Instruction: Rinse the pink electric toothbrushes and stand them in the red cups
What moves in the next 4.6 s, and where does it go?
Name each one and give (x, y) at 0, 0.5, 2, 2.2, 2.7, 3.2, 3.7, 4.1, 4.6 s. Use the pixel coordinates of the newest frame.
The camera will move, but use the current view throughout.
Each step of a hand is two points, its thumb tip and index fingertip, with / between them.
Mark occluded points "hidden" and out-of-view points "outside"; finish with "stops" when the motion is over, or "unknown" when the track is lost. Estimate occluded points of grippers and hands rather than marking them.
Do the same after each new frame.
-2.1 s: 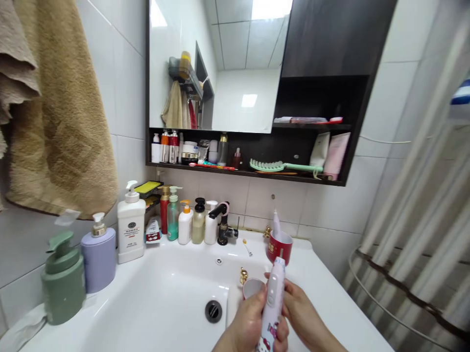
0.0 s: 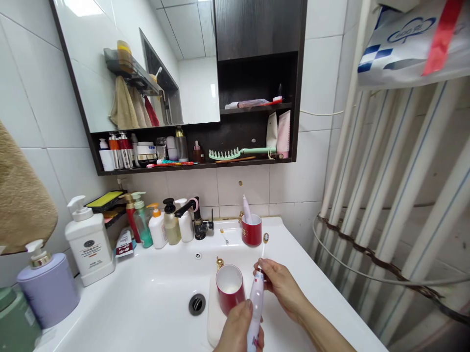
pink cartoon-print electric toothbrush: (256, 309) (258, 307) (260, 302) (258, 303) (254, 303) (227, 268) (253, 240) (285, 215) (278, 211)
red cup with gold ornament: (231, 289) (231, 289) (231, 289) (231, 289) (231, 289) (234, 297) (264, 276) (289, 245) (279, 235)
white toothbrush head: (264, 247) (263, 245) (263, 243) (264, 243) (256, 238) (228, 224) (248, 207) (283, 187) (277, 187)
left hand: (249, 298)/(261, 318) (253, 300)/(264, 316) (267, 327)/(266, 311) (265, 327)/(264, 309) (262, 315)/(261, 299) (226, 305)/(233, 289) (255, 281)/(263, 274) (285, 240)/(290, 240) (255, 232)/(256, 230)
right hand: (261, 260)/(256, 271) (261, 259)/(255, 268) (262, 259)/(256, 266) (261, 259)/(257, 269) (254, 265)/(249, 267) (226, 246)/(226, 241) (252, 240)/(249, 232) (281, 214)/(277, 216) (278, 209)/(279, 204)

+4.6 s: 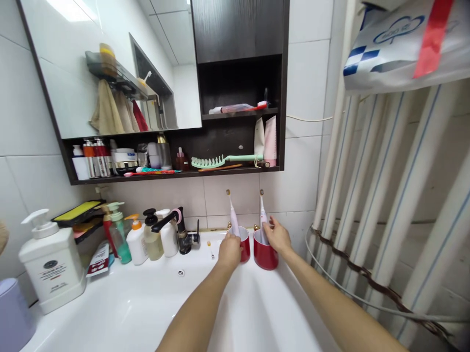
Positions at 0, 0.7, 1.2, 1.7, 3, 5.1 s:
pink and blue electric toothbrush: (234, 221) (216, 281) (227, 313) (236, 323) (242, 325) (215, 300)
red cup with gold ornament: (242, 246) (221, 327) (215, 314) stops
white toothbrush head: (229, 197) (226, 223) (237, 238) (248, 255) (252, 260) hidden
left hand: (239, 248)/(241, 245) (211, 344)/(219, 334) (219, 303)/(232, 311) (233, 324)/(239, 339) (237, 322)/(243, 343) (204, 291)/(220, 310)
right hand: (265, 222)/(267, 216) (216, 264)/(217, 250) (231, 279)/(224, 275) (244, 269)/(239, 270) (248, 269)/(246, 269) unknown

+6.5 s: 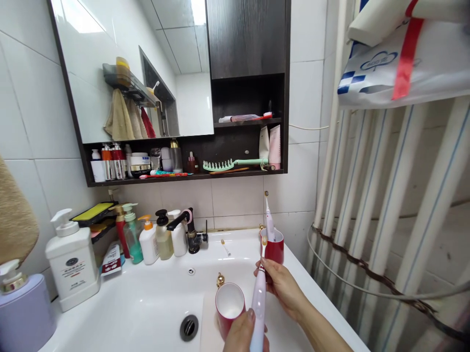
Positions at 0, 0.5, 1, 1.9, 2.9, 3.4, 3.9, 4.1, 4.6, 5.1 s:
pink and blue electric toothbrush: (258, 311) (258, 308) (256, 310) (256, 312) (257, 311) (251, 309) (244, 290) (242, 285) (241, 295) (240, 295)
red cup with gold ornament: (231, 308) (231, 308) (231, 308) (231, 308) (231, 308) (231, 308) (231, 308) (231, 308) (239, 320) (241, 322)
toothbrush head with yellow bristles: (263, 250) (262, 246) (261, 247) (260, 245) (264, 247) (257, 241) (255, 233) (266, 236) (246, 253) (234, 258)
left hand: (248, 304)/(263, 327) (247, 304)/(263, 325) (250, 306)/(261, 326) (248, 303)/(262, 322) (252, 306)/(259, 324) (246, 299)/(255, 318) (246, 299)/(249, 294) (242, 303)/(237, 282) (238, 308)/(233, 287) (234, 306)/(229, 286)
right hand: (262, 259)/(257, 267) (260, 259)/(256, 269) (258, 260)/(254, 269) (261, 261)/(254, 270) (262, 258)/(256, 265) (256, 262)/(245, 269) (244, 277)/(240, 268) (246, 273)/(244, 259) (241, 291)/(236, 286) (240, 300)/(236, 279)

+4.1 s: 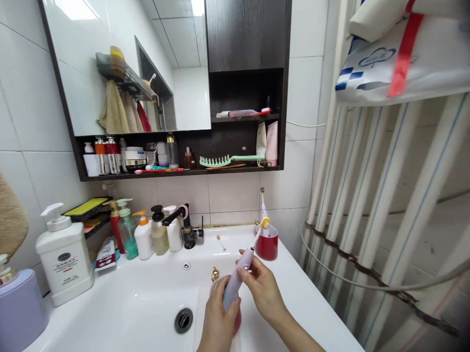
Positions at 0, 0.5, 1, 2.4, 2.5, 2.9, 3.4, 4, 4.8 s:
pink and blue electric toothbrush: (236, 279) (234, 288) (232, 289) (228, 282) (228, 283) (227, 278) (218, 275) (232, 220) (236, 219)
red cup with gold ornament: (232, 311) (233, 313) (235, 314) (235, 316) (235, 317) (235, 315) (231, 312) (241, 244) (241, 239)
toothbrush head with yellow bristles: (261, 231) (240, 248) (228, 253) (223, 239) (223, 239) (220, 239) (205, 238) (226, 196) (230, 195)
left hand: (236, 296)/(231, 276) (232, 301)/(228, 281) (228, 299)/(223, 280) (227, 302)/(222, 276) (227, 302)/(222, 277) (228, 313)/(232, 294) (227, 316)/(237, 307) (238, 247)/(245, 244) (236, 253)/(227, 232)
right hand: (241, 267)/(239, 253) (235, 285)/(230, 280) (234, 293)/(230, 273) (239, 292)/(232, 287) (239, 292)/(232, 287) (239, 291)/(232, 287) (241, 291)/(233, 291) (258, 297)/(249, 293) (264, 283)/(260, 260)

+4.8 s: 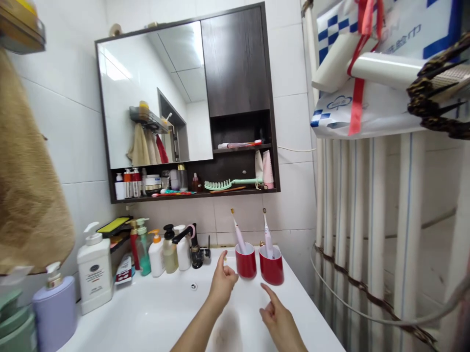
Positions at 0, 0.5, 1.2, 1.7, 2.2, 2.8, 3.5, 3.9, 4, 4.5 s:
pink cartoon-print electric toothbrush: (268, 242) (268, 242) (268, 242) (268, 242) (269, 261) (212, 297) (226, 318) (237, 328) stops
red cup with gold ornament: (272, 266) (272, 266) (272, 266) (266, 268) (272, 289) (215, 348) (215, 326) stops
white toothbrush head: (265, 216) (265, 216) (265, 216) (265, 216) (266, 225) (217, 259) (231, 270) (246, 265) stops
left hand: (235, 273)/(227, 251) (236, 268)/(216, 229) (213, 250)/(229, 283) (209, 312)/outside (213, 317)/(222, 337) (219, 294)/(219, 286) (239, 321)/(236, 307) (234, 311)/(247, 330) (236, 314)/(245, 334) (240, 318)/(245, 338)
right hand: (261, 305)/(258, 281) (236, 264)/(246, 229) (246, 255)/(246, 286) (265, 260)/(268, 261) (270, 286)/(271, 286) (219, 348)/(214, 335) (231, 286)/(228, 280) (245, 278)/(239, 278) (245, 277)/(240, 279) (247, 276)/(243, 280)

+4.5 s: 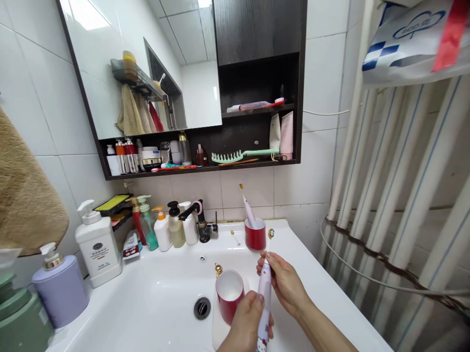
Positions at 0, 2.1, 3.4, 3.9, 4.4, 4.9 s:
pink cartoon-print electric toothbrush: (264, 303) (231, 279) (266, 305) (265, 305) (264, 305) (269, 299)
white toothbrush head: (269, 242) (226, 240) stops
white toothbrush head: (235, 237) hidden (274, 242) (272, 242) (270, 242) (279, 239)
left hand: (262, 293)/(266, 310) (231, 268)/(247, 282) (256, 290)/(275, 313) (252, 286)/(276, 313) (250, 287)/(273, 311) (286, 325)/(278, 317)

